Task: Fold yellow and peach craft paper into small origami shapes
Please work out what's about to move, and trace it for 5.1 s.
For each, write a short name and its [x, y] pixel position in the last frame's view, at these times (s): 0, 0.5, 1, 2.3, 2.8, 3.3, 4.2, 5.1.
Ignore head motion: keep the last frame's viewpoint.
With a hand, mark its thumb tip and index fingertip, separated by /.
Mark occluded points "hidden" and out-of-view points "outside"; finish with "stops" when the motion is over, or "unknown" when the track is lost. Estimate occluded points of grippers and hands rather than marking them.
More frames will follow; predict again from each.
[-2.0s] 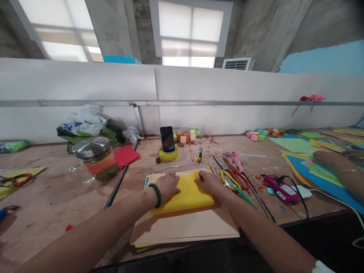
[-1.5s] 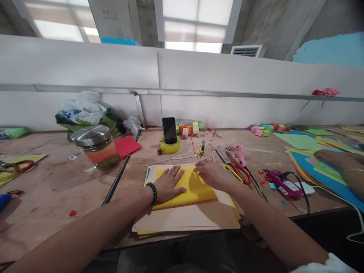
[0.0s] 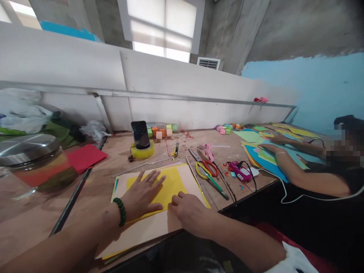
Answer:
yellow paper sheet: [162, 190] [155, 190] [154, 193] [158, 194] [156, 193] [154, 187] [157, 187] [160, 182]
left hand: [163, 206]/[164, 182] [156, 256]/[156, 214] [134, 265]/[138, 227] [139, 198]/[138, 182] [139, 186]/[138, 176] [139, 175]/[135, 171] [133, 172]/[131, 167] [151, 245]/[153, 216]
right hand: [177, 214]/[173, 212] [177, 219]/[173, 213] [192, 212]/[186, 207] [177, 184]/[176, 173] [171, 180]/[173, 166] [172, 168]/[171, 167] stops

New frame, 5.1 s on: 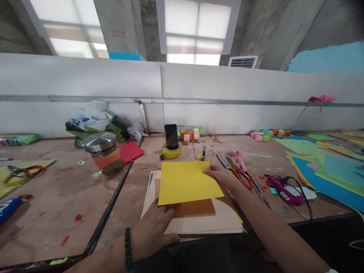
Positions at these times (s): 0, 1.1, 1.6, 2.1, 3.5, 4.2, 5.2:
yellow paper sheet: [187, 182] [188, 195] [188, 192] [186, 192] [187, 198] stops
green utility knife: [251, 196] [251, 196] [251, 196] [251, 196] [244, 188] [235, 190] [211, 171]
left hand: [178, 240]/[180, 214] [167, 258]/[175, 224] [182, 246]/[190, 222] [172, 216]/[170, 217] [184, 198]/[183, 181] [187, 200]/[185, 182] [189, 193]/[188, 171]
right hand: [202, 172]/[199, 171] [227, 218]/[217, 210] [203, 225]/[204, 214] [215, 215]/[219, 214] [242, 189]/[243, 184] [221, 189]/[222, 186] [199, 184]/[205, 179]

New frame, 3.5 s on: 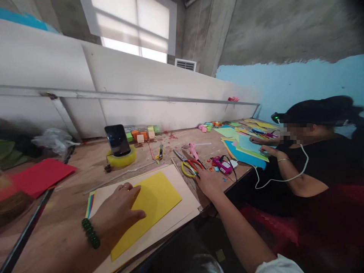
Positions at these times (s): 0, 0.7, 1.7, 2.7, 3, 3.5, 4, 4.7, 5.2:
green utility knife: [197, 176] [190, 182] [168, 170] [194, 180] [193, 188] [196, 196] [197, 205] [195, 207] [192, 210]
left hand: [142, 210]/[140, 190] [146, 210]/[143, 190] [149, 201]/[144, 177] [143, 187]/[141, 194] [143, 187]/[142, 192] [156, 205]/[161, 186] unknown
right hand: [197, 177]/[197, 173] [179, 185]/[180, 181] [158, 187]/[164, 180] [201, 182]/[198, 182] [198, 190]/[196, 190] [196, 196]/[195, 196] [197, 205]/[196, 206] [196, 207]/[195, 209] [195, 209]/[193, 210]

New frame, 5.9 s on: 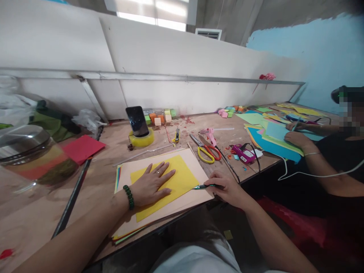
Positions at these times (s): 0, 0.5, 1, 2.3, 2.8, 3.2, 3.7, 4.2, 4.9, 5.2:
green utility knife: [203, 187] [200, 188] [199, 190] [200, 190] [198, 192] [196, 194] [191, 197] [191, 197] [187, 201] [186, 204]
right hand: [208, 186]/[202, 186] [208, 186]/[202, 187] [206, 187]/[201, 188] [206, 187]/[201, 188] [206, 189]/[201, 190] [204, 191]/[200, 193] [199, 194]/[195, 194] [199, 195]/[194, 196] [197, 197]/[193, 199] [195, 198]/[191, 201]

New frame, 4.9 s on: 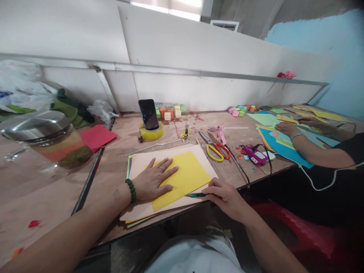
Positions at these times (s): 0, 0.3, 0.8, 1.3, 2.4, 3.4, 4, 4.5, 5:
yellow paper sheet: hidden hidden [178, 180] hidden [177, 175] [169, 179] [169, 181] [164, 181] [163, 183]
green utility knife: [196, 195] [195, 197] [189, 200] [183, 204] [219, 166] [222, 168] stops
right hand: [206, 193]/[201, 194] [203, 193]/[199, 196] [198, 197]/[193, 199] [192, 201]/[187, 202] [222, 168]/[217, 162] [191, 196]/[189, 197] [178, 176]/[179, 165] [173, 173]/[183, 167] [175, 153]/[177, 156]

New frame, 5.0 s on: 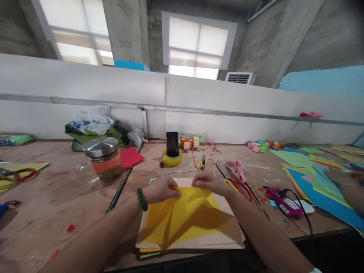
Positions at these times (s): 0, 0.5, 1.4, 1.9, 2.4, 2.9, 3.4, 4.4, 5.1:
yellow paper sheet: [182, 212] [185, 206] [186, 208] [186, 207] [187, 206] [190, 208] stops
left hand: [184, 195]/[171, 197] [189, 186]/[185, 190] [189, 188]/[187, 194] [188, 188]/[184, 197] [188, 187]/[181, 197] [191, 190]/[182, 202] [189, 190]/[179, 198] [189, 194]/[181, 204] [186, 193]/[178, 205]
right hand: [195, 183]/[196, 186] [188, 183]/[189, 175] [187, 185]/[192, 177] [187, 185]/[192, 177] [189, 182]/[193, 175] [200, 173]/[202, 164] [204, 169]/[207, 160] [210, 165]/[213, 156] [213, 166]/[215, 155]

